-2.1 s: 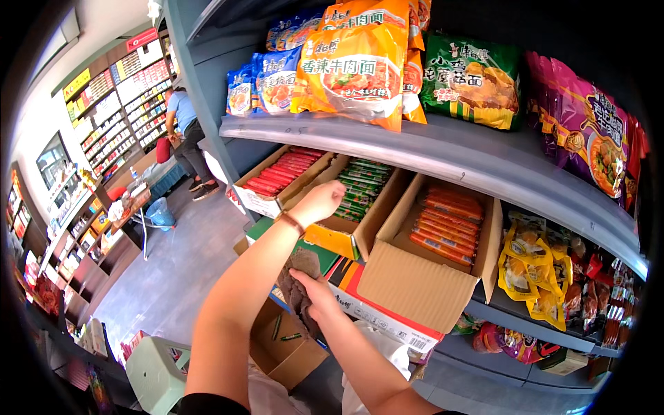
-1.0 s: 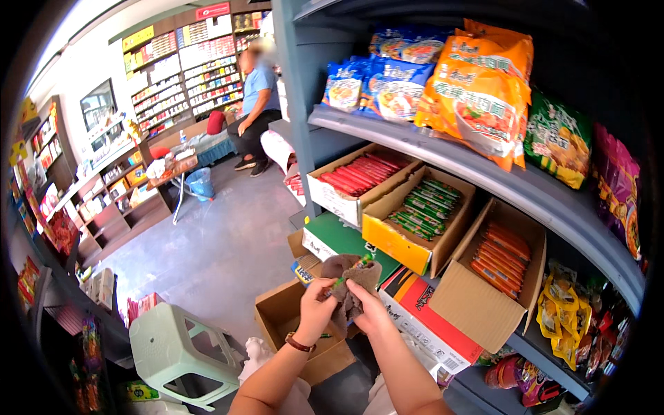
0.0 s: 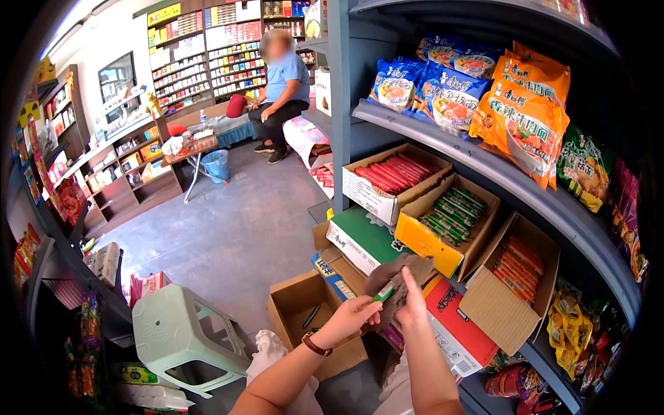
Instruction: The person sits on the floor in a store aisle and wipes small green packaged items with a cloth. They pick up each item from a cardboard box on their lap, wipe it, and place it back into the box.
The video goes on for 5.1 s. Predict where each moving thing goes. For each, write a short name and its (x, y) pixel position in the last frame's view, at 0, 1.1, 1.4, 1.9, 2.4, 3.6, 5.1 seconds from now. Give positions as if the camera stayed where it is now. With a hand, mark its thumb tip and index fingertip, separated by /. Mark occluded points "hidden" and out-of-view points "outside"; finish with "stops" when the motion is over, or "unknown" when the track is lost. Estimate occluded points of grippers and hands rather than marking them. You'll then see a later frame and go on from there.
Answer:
brown cloth: (395, 282) (387, 286) (384, 299) (388, 299) (388, 294) (378, 282) (390, 290)
green wrapped sausage stick: hidden hidden hidden hidden (450, 229) (382, 292) hidden
left hand: (379, 304)/(381, 311) (347, 281)/(340, 289) (427, 241)/(429, 235) (435, 231)/(440, 227) (445, 227)/(451, 221) (375, 300)/(376, 301) (400, 254)/(403, 248)
right hand: (405, 270)/(400, 265) (404, 266)/(393, 266) (399, 269)/(389, 269) (398, 266)/(387, 265) (400, 266)/(388, 263) (411, 262)/(401, 260) (419, 265)/(404, 260)

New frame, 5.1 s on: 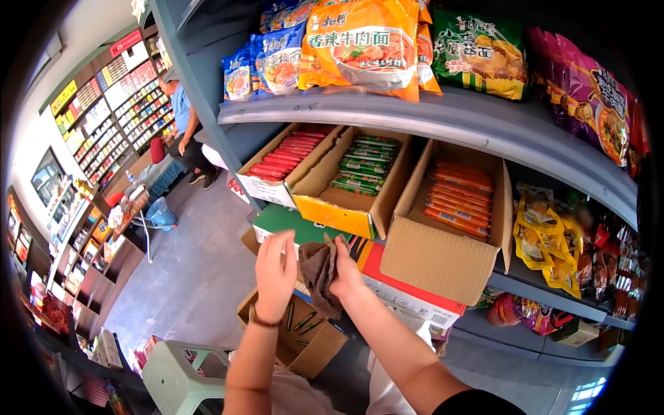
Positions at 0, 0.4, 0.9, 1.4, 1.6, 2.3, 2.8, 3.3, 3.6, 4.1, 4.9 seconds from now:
brown cloth: (319, 274) (321, 276) (310, 263) (293, 277) (290, 281) (299, 274) (291, 302) (293, 308) (304, 290) (312, 277) (314, 269)
green wrapped sausage stick: (353, 189) (348, 186) (341, 183) (283, 287) (285, 288) (292, 289) (285, 258) (225, 299) (268, 300) hidden hidden
left hand: (292, 243)/(292, 236) (352, 189)/(357, 186) (329, 187)/(330, 177) (288, 289)/(281, 283) (290, 298)/(287, 299) (291, 307)/(297, 317) (258, 295)/(263, 295) (228, 289)/(234, 290) (268, 304)/(261, 298) (317, 200)/(317, 190) (333, 186)/(337, 180)
right hand: (337, 238)/(320, 239) (334, 237)/(315, 236) (336, 235)/(314, 231) (285, 267)/(286, 259) (290, 261)/(290, 257) (308, 248)/(303, 251) (281, 283)/(285, 279) (277, 304)/(281, 290) (315, 252)/(305, 256) (328, 245)/(319, 241) (326, 244)/(317, 241)

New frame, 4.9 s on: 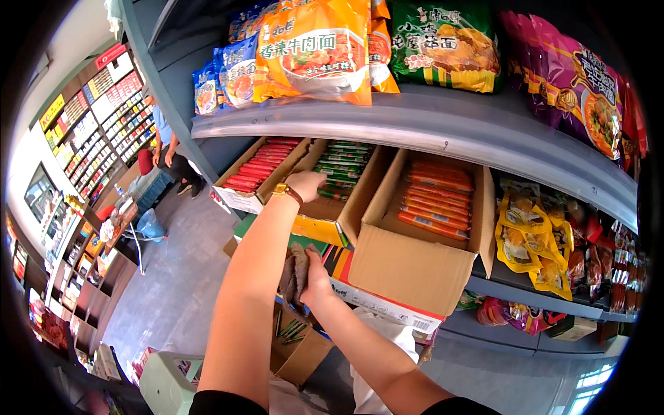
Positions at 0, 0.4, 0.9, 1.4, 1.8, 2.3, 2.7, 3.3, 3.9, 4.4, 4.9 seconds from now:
brown cloth: (295, 276) (285, 267) (282, 278) (280, 285) (275, 300) (285, 287) (279, 314) (289, 295) (286, 281) (289, 275) (293, 270)
green wrapped sausage stick: (330, 194) (260, 254) (277, 292) (281, 297) (279, 261) (280, 293) (257, 279) (268, 316) hidden hidden hidden
green wrapped sausage stick: hidden hidden hidden hidden hidden hidden hidden (333, 186) (333, 186) (320, 188) (304, 191)
left hand: (312, 192)/(316, 186) (254, 268)/(246, 263) (269, 298)/(278, 302) (276, 303)/(285, 310) (274, 305)/(272, 307) (279, 304)/(272, 303) (243, 291)/(251, 299) (265, 320)/(261, 323) (315, 191)/(321, 180) (333, 194)/(337, 183) (302, 203)/(298, 184)
right hand: (306, 251)/(297, 248) (308, 247)/(286, 242) (285, 252)/(282, 253) (283, 260)/(282, 262) (267, 276)/(270, 276) (283, 261)/(283, 262) (267, 296)/(267, 288) (288, 261)/(285, 264) (299, 250)/(296, 248) (303, 241)/(293, 240) (313, 244)/(304, 238)

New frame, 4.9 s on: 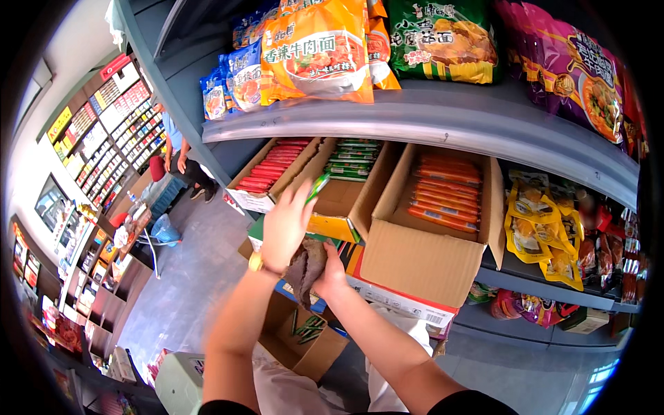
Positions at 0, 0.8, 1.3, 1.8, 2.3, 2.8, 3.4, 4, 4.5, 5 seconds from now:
brown cloth: (306, 268) (308, 284) (293, 302) (307, 284) (288, 304) (311, 325) (321, 296) (309, 278) (301, 278) (293, 276)
open brown cardboard box: (301, 336) (301, 336) (301, 336) (301, 336) (301, 336) (301, 336) (308, 337) (318, 344) stops
green wrapped sausage stick: (314, 190) (300, 297) (298, 287) (308, 296) (294, 267) (268, 303) hidden hidden hidden hidden
green wrapped sausage stick: hidden hidden hidden hidden hidden (349, 176) (349, 176) (349, 176) (330, 183) (301, 193)
left hand: (312, 201)/(308, 183) (291, 315)/(286, 310) (293, 307)/(300, 314) (301, 314)/(293, 312) (282, 305)/(291, 312) (274, 305)/(263, 308) (343, 354)/(343, 350) (324, 195)/(325, 190) (361, 169)/(361, 166) (288, 206)/(277, 202)
right hand: (326, 242)/(316, 237) (308, 258)/(302, 264) (294, 283)/(292, 291) (312, 256)/(306, 262) (285, 288)/(286, 295) (288, 307)/(295, 295) (302, 280)/(312, 271) (309, 283)/(317, 277) (294, 283)/(294, 262) (290, 279)/(303, 272)

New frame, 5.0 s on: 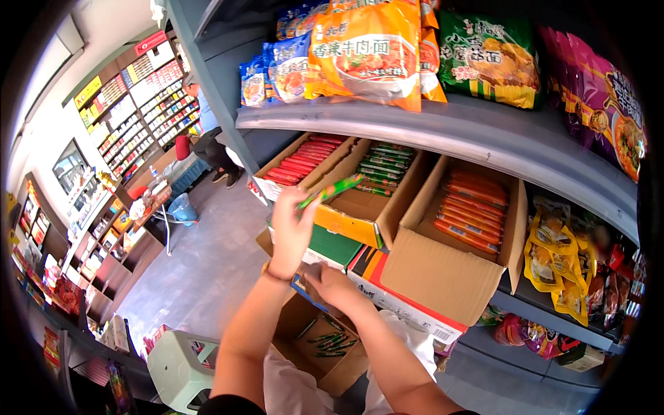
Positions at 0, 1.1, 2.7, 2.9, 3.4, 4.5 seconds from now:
brown cloth: (309, 274) (319, 277) (330, 334) hidden hidden hidden
green wrapped sausage stick: (331, 192) (315, 291) (283, 308) (311, 326) (311, 326) hidden
left hand: (316, 203)/(306, 198) (309, 302)/(315, 311) (282, 300)/(275, 303) (303, 317)/(297, 319) (301, 313)/(297, 316) (372, 191)/(371, 190)
right hand: (307, 276)/(319, 271) (325, 253)/(324, 255) (316, 336)/(318, 325) (331, 379)/(331, 372) (334, 375)/(335, 372) (309, 317)/(315, 318)

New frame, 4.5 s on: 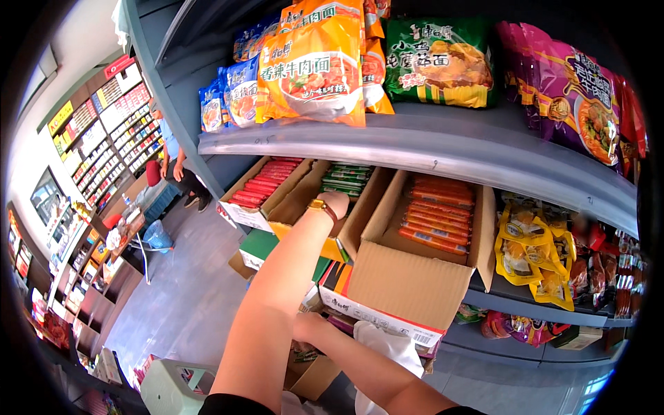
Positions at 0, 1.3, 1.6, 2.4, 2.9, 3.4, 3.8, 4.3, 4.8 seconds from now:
brown cloth: hidden (295, 286) (295, 291) (309, 309) (299, 311) (287, 302) (304, 306) (326, 311) (326, 311)
green wrapped sausage stick: hidden hidden hidden hidden (341, 195) (341, 195) (333, 198) (317, 203) (228, 304)
left hand: (337, 204)/(337, 203) (273, 313)/(275, 319) (273, 316)/(279, 320) (267, 319)/(261, 315) (263, 319)/(258, 319) (319, 209)/(319, 197) (339, 197)/(340, 192) (310, 209)/(315, 196) (228, 311)/(223, 306)
right hand: (289, 334)/(295, 334) (289, 265)/(288, 266) (282, 272)/(280, 274) (276, 285)/(285, 288) (274, 290)/(282, 290) (281, 304)/(285, 295) (271, 299)/(268, 287) (273, 299)/(273, 286) (263, 319)/(258, 305)

